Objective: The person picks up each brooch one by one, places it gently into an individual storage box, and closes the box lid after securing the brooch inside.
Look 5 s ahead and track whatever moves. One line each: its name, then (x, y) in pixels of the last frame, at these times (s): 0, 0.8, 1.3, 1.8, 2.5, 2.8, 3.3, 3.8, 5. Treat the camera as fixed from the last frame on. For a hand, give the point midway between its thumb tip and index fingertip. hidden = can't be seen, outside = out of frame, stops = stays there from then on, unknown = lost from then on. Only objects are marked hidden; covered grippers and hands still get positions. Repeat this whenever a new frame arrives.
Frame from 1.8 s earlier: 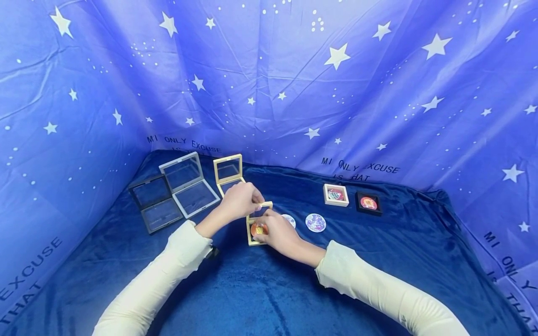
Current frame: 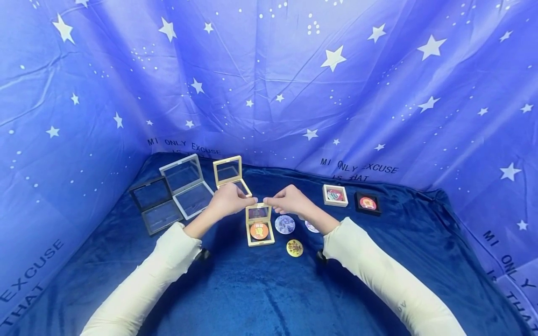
left hand: (258, 206) (256, 210) (259, 210) (259, 209) (256, 207) (259, 214) (262, 219) (259, 222) (259, 227)
right hand: (274, 203) (274, 207) (273, 209) (273, 209) (274, 207) (275, 209) (274, 215) (274, 218) (273, 226)

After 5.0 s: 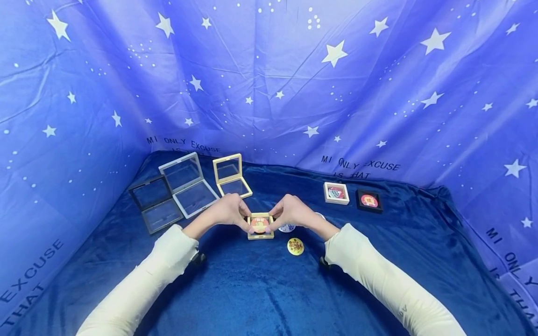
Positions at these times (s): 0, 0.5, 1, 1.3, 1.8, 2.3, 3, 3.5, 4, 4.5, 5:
left hand: (259, 226) (258, 231) (259, 233) (259, 234) (258, 237) (259, 238) (258, 239) (260, 236) (261, 233) stops

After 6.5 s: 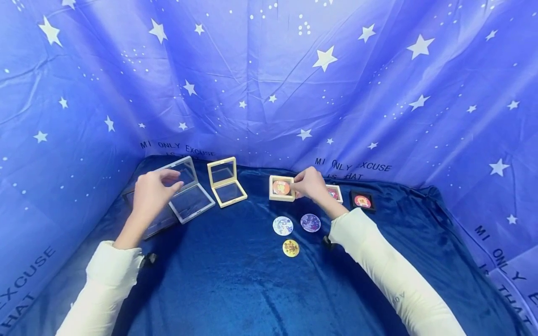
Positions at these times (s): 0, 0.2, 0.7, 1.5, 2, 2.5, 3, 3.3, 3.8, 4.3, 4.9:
small cream display box: (282, 189) (289, 183) (296, 181) (301, 187) stops
orange round brooch: (282, 188) (288, 183) (296, 180) (300, 186) stops
large black display box: (156, 217) (156, 217) (156, 217) (154, 210) (155, 210) (154, 210) (153, 208) (156, 206) (185, 199) (215, 201) (238, 206)
left hand: (186, 179) (169, 174) (143, 181) (140, 188) (139, 189) (141, 188) (139, 185) (143, 182) (175, 173) (210, 175) (238, 182)
right hand: (299, 186) (306, 181) (315, 179) (320, 184) stops

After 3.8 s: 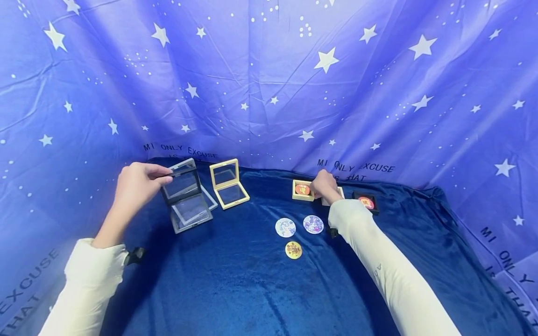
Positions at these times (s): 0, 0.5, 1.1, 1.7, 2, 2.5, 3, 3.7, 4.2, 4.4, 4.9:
large black display box: (186, 201) (217, 203) (240, 207) (255, 216) (257, 219) stops
left hand: (177, 175) (212, 176) (239, 184) (255, 192) (258, 196) (259, 197) (260, 198) (255, 195) stops
right hand: (322, 191) (323, 191) (323, 187) (318, 177) (308, 185) (296, 213) (295, 242) (295, 252) stops

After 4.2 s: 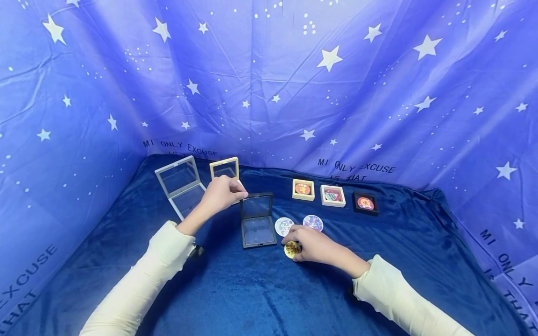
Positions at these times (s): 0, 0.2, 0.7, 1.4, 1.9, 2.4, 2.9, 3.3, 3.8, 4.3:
yellow round brooch: (293, 249) (293, 249) (290, 247) (275, 226) (264, 222) (260, 222) (257, 226) stops
right hand: (295, 253) (295, 253) (294, 250) (275, 230) (266, 224) (261, 226) (258, 230) stops

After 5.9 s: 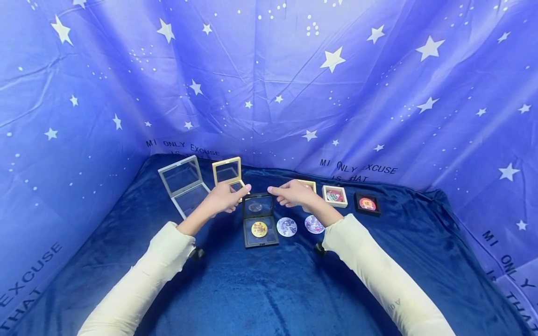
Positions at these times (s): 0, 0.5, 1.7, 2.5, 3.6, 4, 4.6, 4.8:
left hand: (250, 197) (254, 202) (255, 202) (255, 204) (256, 200) (256, 203) (257, 210) (259, 213)
right hand: (278, 192) (277, 200) (277, 201) (277, 202) (278, 200) (278, 201) (277, 208) (276, 210)

